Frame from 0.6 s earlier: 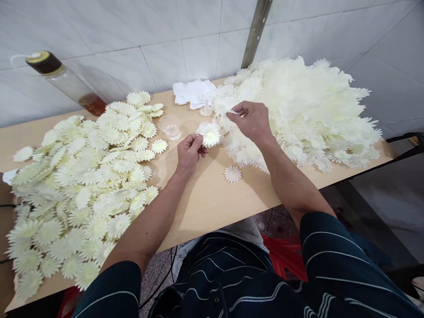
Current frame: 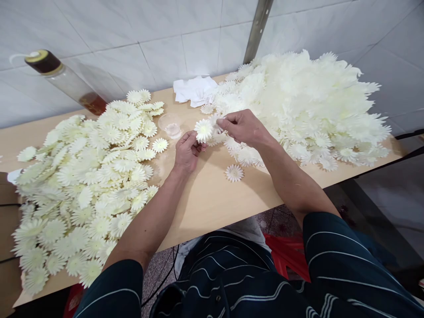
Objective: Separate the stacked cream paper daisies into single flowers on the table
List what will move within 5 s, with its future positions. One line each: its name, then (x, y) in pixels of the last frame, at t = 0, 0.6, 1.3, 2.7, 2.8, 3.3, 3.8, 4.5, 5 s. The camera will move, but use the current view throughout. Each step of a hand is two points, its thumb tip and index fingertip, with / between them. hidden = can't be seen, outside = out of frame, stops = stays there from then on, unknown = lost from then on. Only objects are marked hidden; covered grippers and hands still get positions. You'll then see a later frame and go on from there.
stack of cream paper daisies: (205, 131) (208, 132) (213, 135) (211, 138) stops
left hand: (200, 126)/(196, 136) (202, 127)/(198, 136) (211, 131)/(205, 140) (211, 133)/(206, 137) (207, 130)/(205, 136) (213, 133)/(206, 138) (210, 133)/(209, 139) (208, 132)/(205, 138) (208, 134)/(204, 142)
right hand: (213, 120)/(226, 135) (209, 123)/(223, 140) (247, 86)/(251, 89) (212, 125)/(229, 133) (211, 124)/(230, 133) (210, 131)/(215, 131) (209, 121)/(231, 132) (206, 116)/(228, 135) (210, 117)/(228, 127)

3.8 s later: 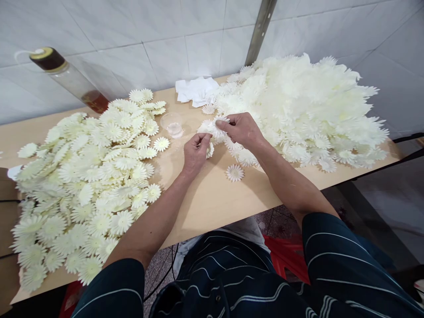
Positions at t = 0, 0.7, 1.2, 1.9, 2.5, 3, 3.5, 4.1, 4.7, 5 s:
left hand: (212, 133)/(210, 139) (210, 131)/(207, 137) (209, 133)/(206, 141) (214, 137)/(207, 129) (214, 140)/(209, 133) (213, 140)/(213, 140) (217, 139)/(213, 141) (217, 141)/(215, 141) (219, 142)/(216, 138) (211, 135)/(204, 132)
right hand: (211, 120)/(233, 132) (209, 115)/(230, 135) (212, 117)/(229, 127) (211, 116)/(231, 132) (208, 119)/(231, 133) (208, 118)/(233, 131) (222, 107)/(236, 118) (235, 98)/(239, 112) (216, 132)/(228, 139) (218, 127)/(225, 129)

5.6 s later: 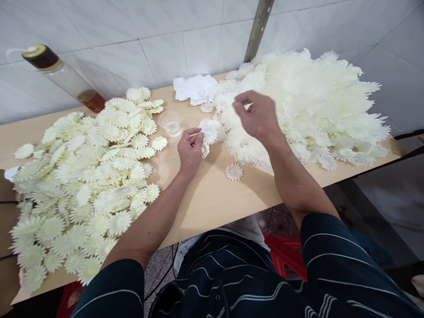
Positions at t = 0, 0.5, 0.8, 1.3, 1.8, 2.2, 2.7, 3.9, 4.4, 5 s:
left hand: (205, 130)/(200, 132) (204, 129)/(200, 130) (206, 129)/(205, 136) (203, 129)/(203, 137) (206, 130)/(205, 137) (210, 131)/(208, 139) (208, 130)/(206, 139) (205, 129)/(206, 137) (208, 132)/(208, 134) (203, 128)/(203, 129)
right hand: (227, 102)/(231, 106) (209, 132)/(220, 137) (215, 129)/(228, 134) (216, 121)/(227, 128) (207, 129)/(217, 131) (204, 127)/(218, 123) (203, 130)/(215, 128) (200, 126)/(218, 132) (214, 120)/(221, 120) (205, 141)/(214, 144)

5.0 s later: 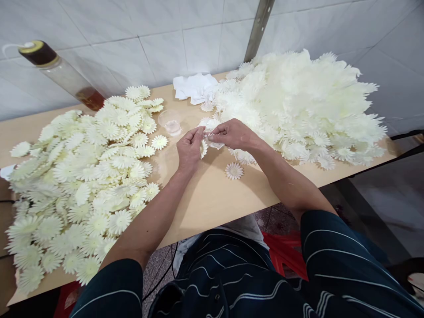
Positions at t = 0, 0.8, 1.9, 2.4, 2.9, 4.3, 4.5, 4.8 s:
stack of cream paper daisies: (207, 138) (206, 134) (209, 128) (207, 131) (205, 131) (210, 127) (208, 126) (205, 127)
left hand: (204, 127)/(204, 128) (207, 134)/(200, 127) (203, 125)/(202, 132) (202, 126)/(205, 138) (201, 125)/(201, 138) (208, 132)/(208, 129) (206, 129)/(209, 138) (207, 129)/(206, 146)
right hand: (206, 140)/(215, 143) (205, 121)/(214, 127) (202, 130)/(219, 135) (199, 130)/(221, 140) (200, 139)/(219, 141) (208, 113)/(218, 131) (205, 118)/(219, 130) (204, 121)/(221, 139)

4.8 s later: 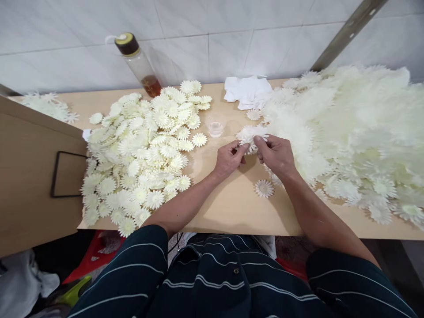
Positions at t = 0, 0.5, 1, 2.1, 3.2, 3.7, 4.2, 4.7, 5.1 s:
left hand: (253, 142)/(243, 155) (251, 141)/(241, 154) (250, 138)/(242, 149) (257, 144)/(245, 157) (253, 141)/(245, 151) (252, 141)/(243, 152) (252, 140)/(244, 149) (250, 137)/(242, 146) (248, 136)/(242, 146)
right hand: (254, 135)/(262, 153) (265, 129)/(261, 144) (266, 127)/(268, 144) (250, 141)/(258, 149) (254, 138)/(266, 150) (249, 140)/(257, 148) (250, 140)/(260, 152) (257, 138)/(258, 145) (279, 121)/(276, 135)

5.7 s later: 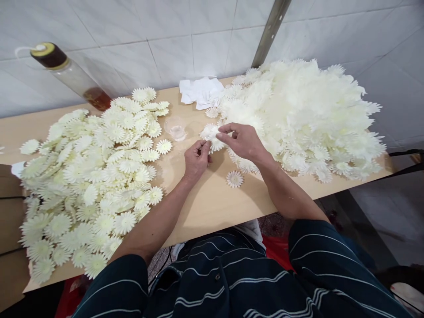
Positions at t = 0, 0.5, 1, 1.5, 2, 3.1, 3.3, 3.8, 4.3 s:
right hand: (215, 130)/(222, 134) (212, 139)/(229, 145) (209, 140)/(218, 143) (215, 142)/(214, 145) (219, 142)/(213, 139) (216, 140)/(215, 141) (215, 136)/(218, 136) (208, 141)/(216, 148) (220, 133)/(227, 141)

